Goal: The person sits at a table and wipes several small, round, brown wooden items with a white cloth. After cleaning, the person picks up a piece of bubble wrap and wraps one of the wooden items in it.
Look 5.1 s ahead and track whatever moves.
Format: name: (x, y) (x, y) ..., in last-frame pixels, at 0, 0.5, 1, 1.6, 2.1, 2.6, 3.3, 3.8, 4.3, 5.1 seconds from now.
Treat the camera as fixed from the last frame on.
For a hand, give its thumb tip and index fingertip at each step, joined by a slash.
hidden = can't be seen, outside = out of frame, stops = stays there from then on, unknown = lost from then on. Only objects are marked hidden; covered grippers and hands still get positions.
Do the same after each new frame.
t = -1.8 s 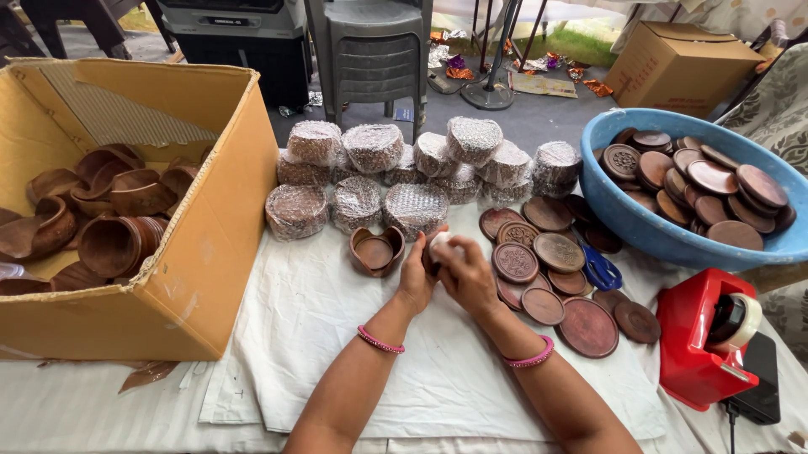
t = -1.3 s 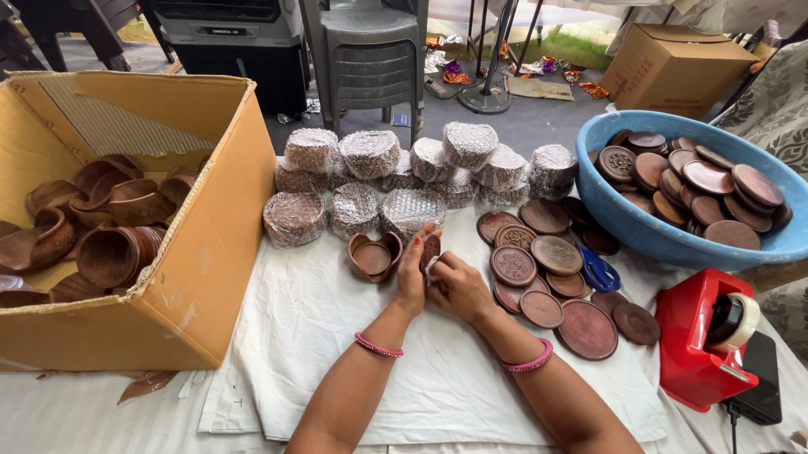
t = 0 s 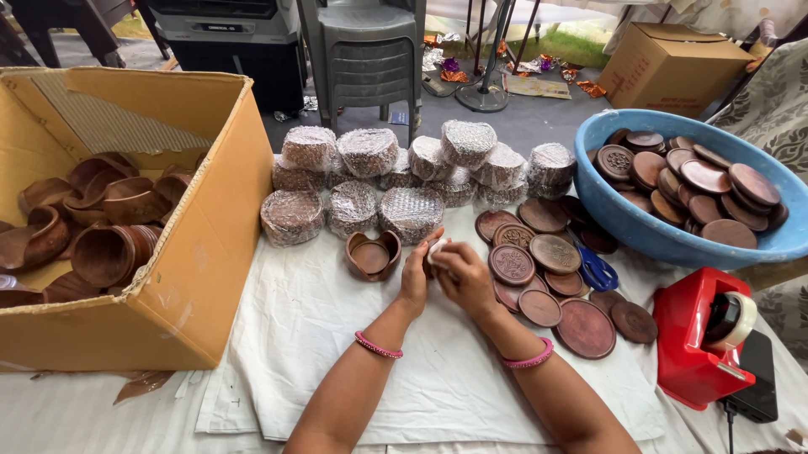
white wiping cloth: (437, 251) (439, 247) (436, 256) (432, 267) (441, 246) (433, 257) (437, 252) (442, 248) (423, 271) (449, 253)
left hand: (421, 244)/(442, 230) (425, 245)/(439, 225) (438, 246)/(445, 223) (418, 237)/(440, 226) (427, 240)/(446, 230) (423, 241)/(444, 230) (425, 243)/(444, 230) (417, 239)/(440, 231) (406, 237)/(430, 229) (405, 237)/(430, 226)
right hand: (439, 264)/(437, 251) (442, 260)/(440, 247) (442, 267)/(445, 259) (434, 284)/(433, 272) (441, 263)/(439, 253) (436, 275)/(432, 264) (442, 264)/(440, 255) (443, 264)/(443, 253) (430, 285)/(426, 273) (448, 260)/(449, 251)

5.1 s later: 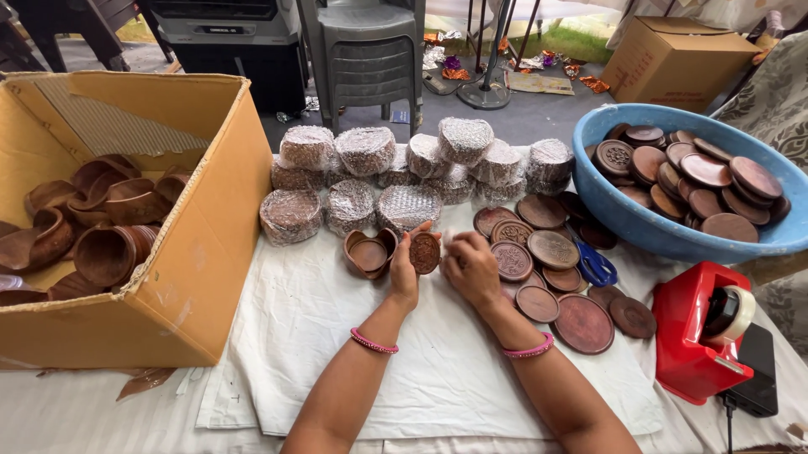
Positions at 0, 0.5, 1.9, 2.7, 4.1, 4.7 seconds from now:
white wiping cloth: (447, 250) (449, 248) (443, 231) (446, 233) (426, 245) (439, 234)
left hand: (403, 234)/(427, 223) (408, 232)/(424, 216) (413, 234)/(437, 222) stops
right hand: (446, 257)/(446, 247) (448, 252)/(448, 238) (444, 255)/(439, 236) (444, 254)/(441, 240) (432, 268)/(425, 253) (438, 257)/(435, 242)

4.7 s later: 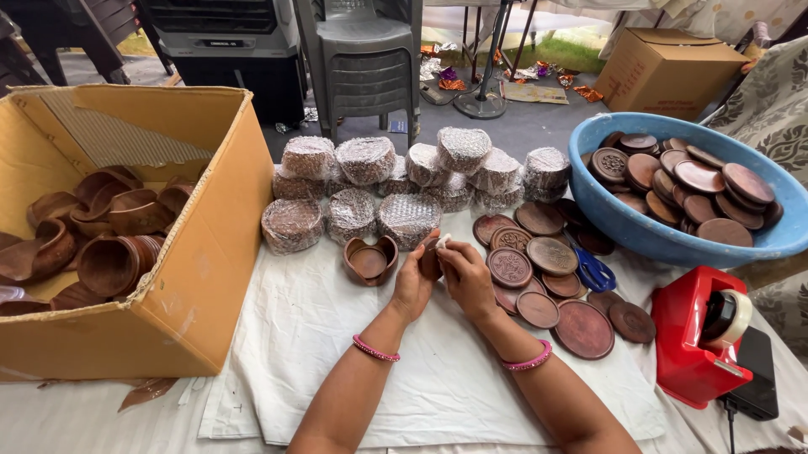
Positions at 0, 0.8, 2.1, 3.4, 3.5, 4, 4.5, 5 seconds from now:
white wiping cloth: (442, 242) (443, 241) (452, 232) (445, 238) (430, 246) (436, 252) (433, 264) (426, 266)
carved round wooden coaster: (431, 260) (433, 260) (438, 257) (439, 249) (425, 256) (407, 227) (374, 262) (372, 257)
left hand: (419, 246)/(438, 231) (423, 249)/(442, 232) (436, 255)/(438, 243) (421, 245)/(434, 233) (409, 240)/(423, 228) (430, 241)/(423, 210) (357, 253)/(369, 247) (512, 306)/(521, 292)
right hand: (442, 265)/(438, 250) (443, 262)/(440, 249) (452, 256)/(450, 234) (446, 258)/(451, 239) (439, 272)/(434, 247) (442, 271)/(434, 256) (441, 279)/(430, 263) (432, 282)/(426, 260)

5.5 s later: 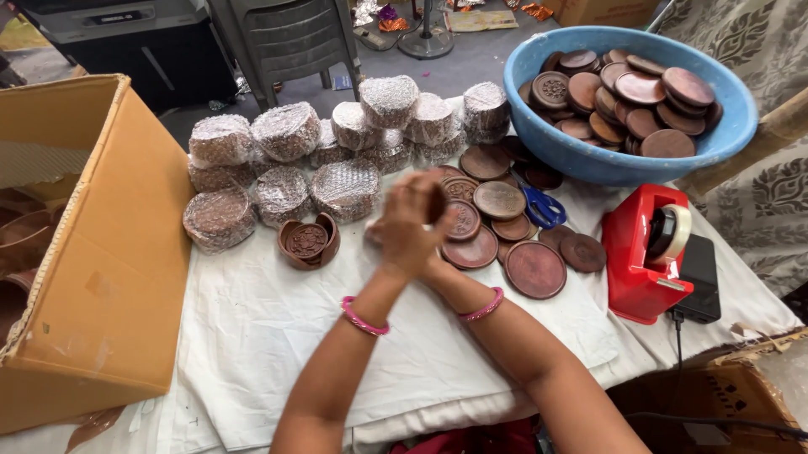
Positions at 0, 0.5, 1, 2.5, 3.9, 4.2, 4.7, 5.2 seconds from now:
white wiping cloth: (372, 228) (356, 215) (352, 225) (376, 215) (366, 228) (364, 218) (376, 218) (387, 230)
plain rimmed wooden coaster: (433, 203) (373, 215) (361, 229) (370, 226) (370, 219) (371, 227) (372, 230) (371, 223)
left hand: (459, 211)/(436, 172) (328, 208)/(367, 191) (318, 213)/(358, 194) (354, 213)/(369, 191) (347, 212)/(367, 195) (358, 213)/(380, 198) (355, 214)/(372, 197) (358, 214)/(366, 197)
right hand: (378, 239)/(373, 218) (371, 246)/(351, 222) (368, 250)/(358, 226) (384, 234)/(373, 212) (381, 245)/(373, 233) (379, 242)/(368, 224) (389, 233)/(382, 219) (389, 245)/(391, 239)

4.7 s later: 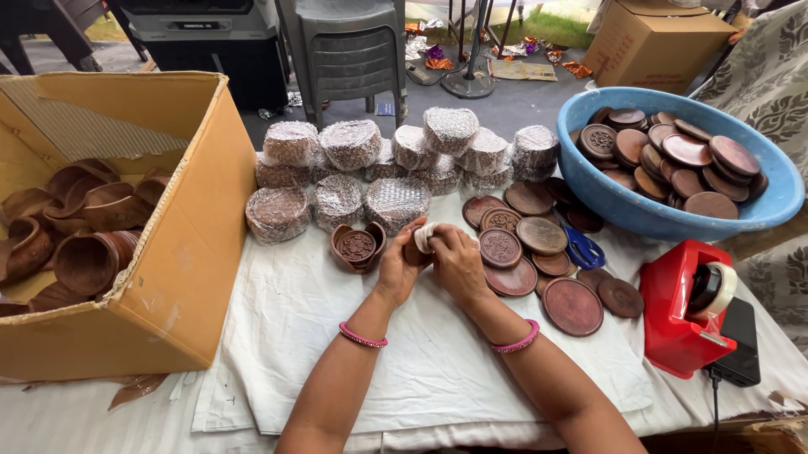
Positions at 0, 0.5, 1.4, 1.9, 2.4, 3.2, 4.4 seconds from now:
white wiping cloth: (424, 237) (430, 251) (431, 231) (427, 237) (422, 254) (429, 246) (423, 265)
right hand: (434, 253)/(430, 239) (429, 265)/(432, 260) (433, 251)/(426, 234) (431, 253)/(428, 236) (422, 264)/(421, 250) (430, 255)/(431, 239) (420, 266)/(426, 251)

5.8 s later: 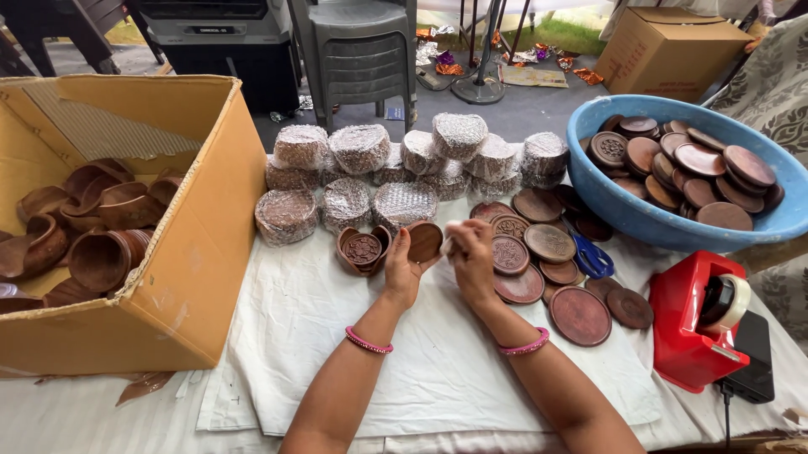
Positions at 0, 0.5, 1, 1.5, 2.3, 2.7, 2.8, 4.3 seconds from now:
white wiping cloth: (449, 243) (432, 239) (436, 232) (442, 221) (626, 295) (588, 252) (517, 244) (433, 242)
plain rimmed wooden coaster: (423, 241) (426, 250) (402, 229) (367, 236) (367, 248) stops
dark brown wooden coaster: (630, 308) (630, 308) (630, 308) (630, 308) (632, 314) (588, 266) (515, 259) (423, 251)
left hand: (402, 229)/(422, 221) (418, 234)/(419, 218) (418, 229)/(400, 201) (385, 233)/(367, 226) (462, 264)/(460, 241) (464, 272)/(463, 262) (467, 266)/(466, 265) (412, 237)/(434, 223)
right hand: (449, 243)/(444, 227) (435, 255)/(435, 233) (438, 248)/(431, 230) (447, 236)/(441, 222) (604, 303)/(635, 289) (576, 258)/(587, 242) (507, 253)/(517, 237) (438, 265)/(432, 244)

